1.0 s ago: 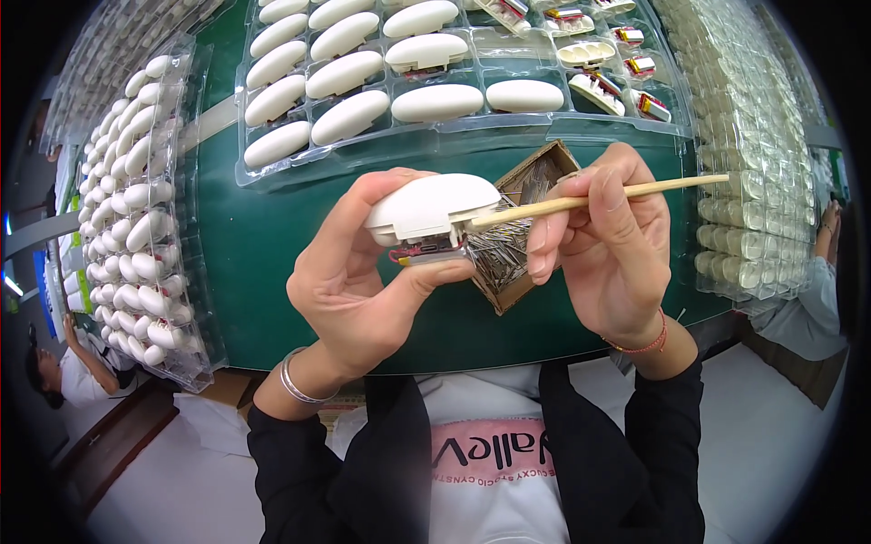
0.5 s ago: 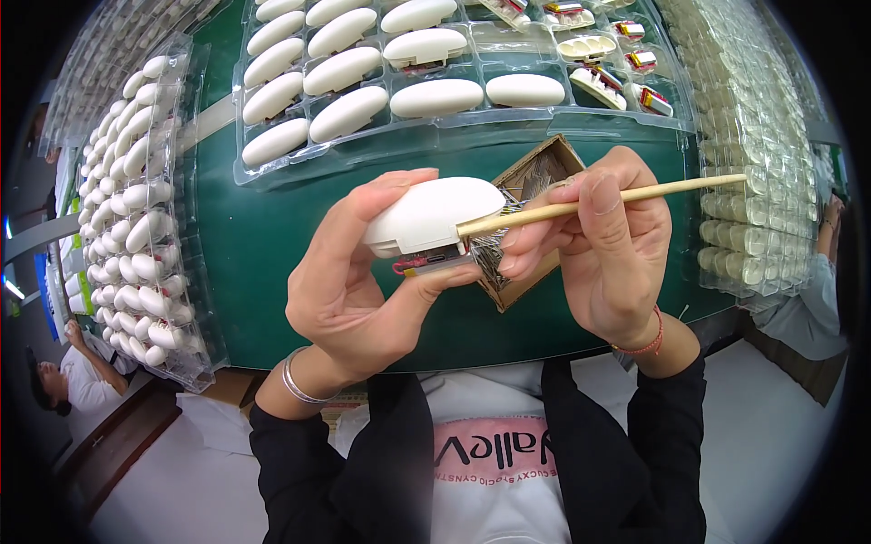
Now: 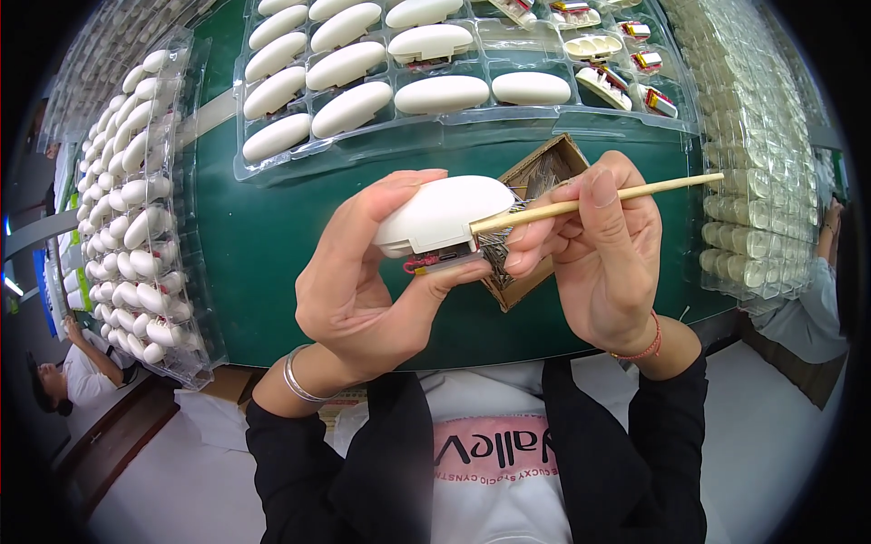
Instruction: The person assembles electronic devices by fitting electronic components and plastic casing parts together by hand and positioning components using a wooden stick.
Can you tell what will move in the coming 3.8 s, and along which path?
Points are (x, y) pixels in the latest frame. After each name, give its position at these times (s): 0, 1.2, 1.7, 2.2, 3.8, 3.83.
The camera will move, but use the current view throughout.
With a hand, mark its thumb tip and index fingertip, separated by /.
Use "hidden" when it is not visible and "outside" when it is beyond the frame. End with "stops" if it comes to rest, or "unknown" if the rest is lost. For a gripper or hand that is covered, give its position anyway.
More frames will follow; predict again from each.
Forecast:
white oval plastic case with battery and electronics: (442, 220) (450, 211) (451, 215) (471, 195) (525, 207) (523, 207)
wooden stick: (599, 199) (644, 178) (631, 166) (567, 226) (612, 243) (611, 243)
left hand: (476, 265)/(415, 169) (481, 269)/(443, 166) (481, 280)/(439, 172) (466, 232)/(457, 167) (464, 211)/(457, 123) (469, 220)/(466, 135)
right hand: (614, 171)/(568, 197) (680, 147)/(633, 153) (668, 139)/(599, 134) (490, 219)/(495, 152) (543, 236)/(568, 149) (542, 236)/(568, 149)

